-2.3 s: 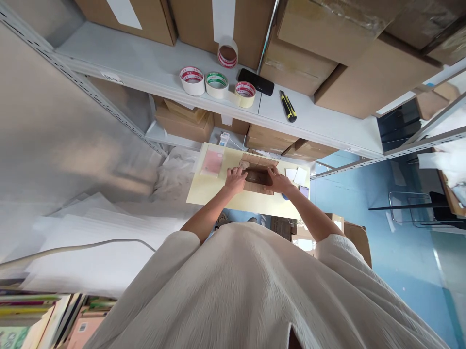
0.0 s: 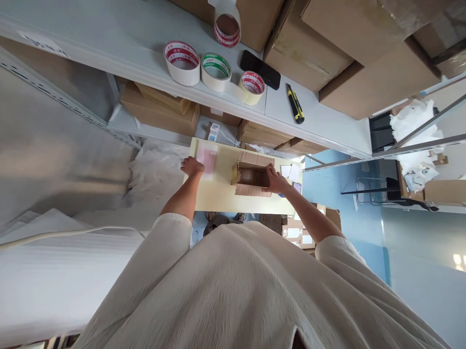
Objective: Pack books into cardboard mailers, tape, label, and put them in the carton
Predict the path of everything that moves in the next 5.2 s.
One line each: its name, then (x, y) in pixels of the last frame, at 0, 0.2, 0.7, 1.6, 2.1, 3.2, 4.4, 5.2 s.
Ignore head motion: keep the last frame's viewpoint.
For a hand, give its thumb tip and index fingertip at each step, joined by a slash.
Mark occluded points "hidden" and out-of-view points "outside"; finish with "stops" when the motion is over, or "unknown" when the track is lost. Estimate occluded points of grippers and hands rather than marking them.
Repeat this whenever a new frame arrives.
pink book in white wrapping: (207, 160) (208, 160) (229, 142) (254, 179) hidden hidden hidden hidden
blue and orange tape dispenser: (281, 194) (281, 194) (281, 194) (281, 194) (281, 194) (281, 194) hidden (273, 177)
left hand: (200, 164)/(194, 160) (204, 166)/(196, 159) (220, 155)/(217, 151) (243, 169)/(247, 164) (251, 188)/(241, 168) (251, 182)/(254, 166) (255, 188)/(255, 174) (258, 171)/(260, 162)
right hand: (261, 191)/(264, 166) (261, 192)/(264, 166) (259, 191)/(263, 166) (263, 187)/(273, 168) (269, 177)/(273, 164) (268, 182)/(264, 173) unknown

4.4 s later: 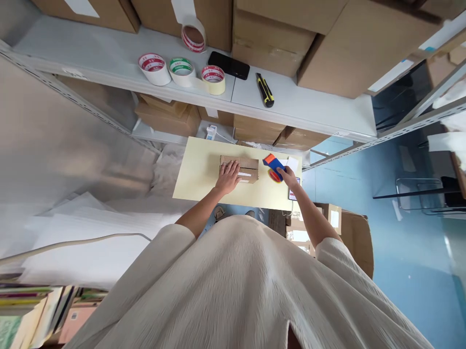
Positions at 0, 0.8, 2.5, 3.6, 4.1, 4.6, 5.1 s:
blue and orange tape dispenser: hidden (248, 165) (233, 164) (232, 163) (233, 164) (233, 164) (240, 164)
left hand: (240, 178)/(241, 165) (238, 159)/(239, 151) (214, 164)/(205, 157) (222, 168)/(218, 162) (222, 170)/(222, 163) (235, 177)/(231, 154) (235, 174)/(229, 154)

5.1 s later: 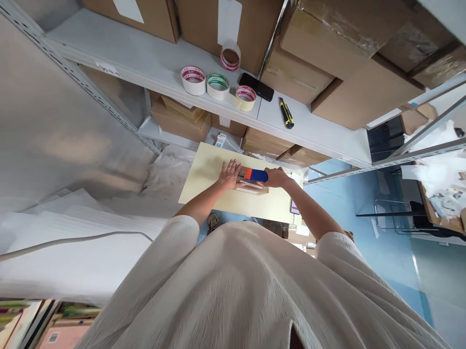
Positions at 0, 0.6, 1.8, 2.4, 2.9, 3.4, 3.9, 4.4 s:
blue and orange tape dispenser: (256, 175) (289, 183) (271, 186) (277, 191) (280, 192) (284, 197) stops
left hand: (246, 184)/(241, 164) (244, 183)/(238, 164) (243, 185)/(237, 168) (243, 185)/(239, 169) (243, 185)/(239, 170) (241, 176)/(236, 165) (242, 175)/(236, 158) (233, 183)/(232, 171)
right hand: (264, 184)/(265, 177) (292, 192)/(296, 186) (279, 194)/(277, 186) (276, 193)/(281, 193) (281, 198)/(281, 196) (268, 184)/(271, 178) (264, 182)/(268, 171) (258, 188)/(262, 183)

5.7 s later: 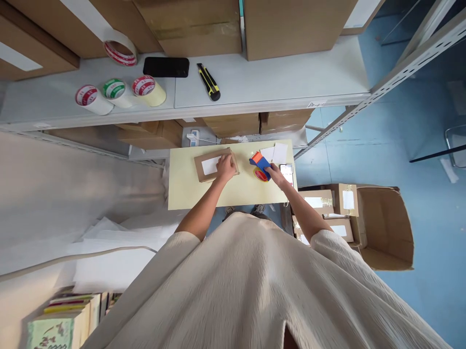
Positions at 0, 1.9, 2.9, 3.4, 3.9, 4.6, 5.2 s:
blue and orange tape dispenser: (261, 166) (245, 186) (242, 186) (245, 186) (243, 183) (250, 193) (247, 188)
left hand: (233, 165)/(234, 155) (236, 164)/(236, 157) (238, 166)/(237, 165) (229, 180)/(238, 163) (234, 167)/(235, 149) (231, 166)/(226, 148) (238, 171)/(229, 155)
right hand: (261, 168)/(264, 168) (243, 193)/(246, 188) (241, 193)/(244, 188) (243, 192)/(246, 188) (242, 189)/(245, 188) (250, 199)/(250, 195) (245, 194)/(246, 192)

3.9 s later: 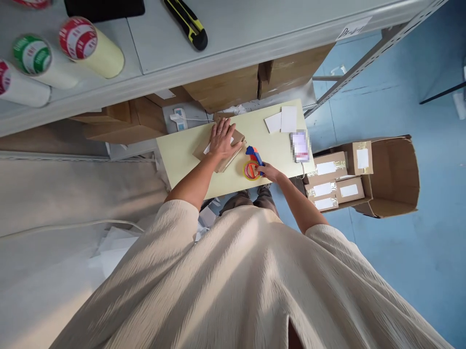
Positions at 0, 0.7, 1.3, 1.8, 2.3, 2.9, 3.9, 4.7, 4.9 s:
small cardboard mailer box: (218, 146) (219, 139) (221, 140) (215, 139) (218, 141) (226, 138) (227, 138) stops
blue and orange tape dispenser: (253, 163) (263, 172) (259, 167) hidden hidden (261, 161) (264, 168) (258, 166) (260, 164)
left hand: (240, 146)/(237, 123) (236, 146)/(225, 124) (245, 150)/(230, 132) (240, 132)/(223, 128) (239, 157)/(230, 128) (252, 138)/(233, 119) (242, 154)/(230, 128) (254, 158)/(240, 134) (255, 156)/(241, 132)
right hand: (255, 170)/(256, 167) (265, 178)/(263, 174) (259, 175)/(259, 171) unknown

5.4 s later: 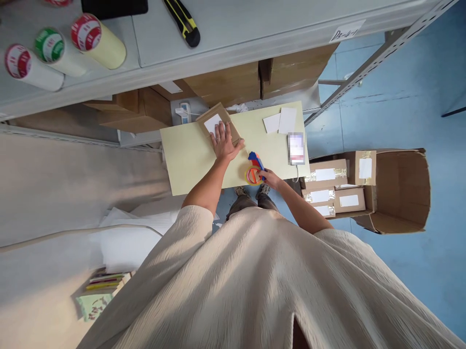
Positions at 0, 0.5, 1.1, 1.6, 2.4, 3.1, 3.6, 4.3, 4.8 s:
small cardboard mailer box: (218, 129) (218, 129) (217, 130) (218, 131) (217, 134) (221, 155) stops
blue and orange tape dispenser: (256, 169) (254, 166) (246, 166) (246, 160) (257, 156) (272, 76) outside outside outside
left hand: (243, 140)/(228, 120) (241, 132)/(222, 119) (235, 136)/(223, 120) (237, 135)/(223, 121) (230, 142)/(221, 125) (222, 161)/(222, 148) (223, 156)/(220, 144) (211, 150)/(208, 140) (209, 150)/(199, 138)
right hand: (255, 173)/(257, 171) (253, 173)/(255, 170) (248, 173)/(248, 168) (248, 165)/(248, 161) (255, 166)/(261, 159) (278, 91)/(282, 79) (287, 9)/outside (239, 144)/(240, 133) (232, 143)/(239, 132)

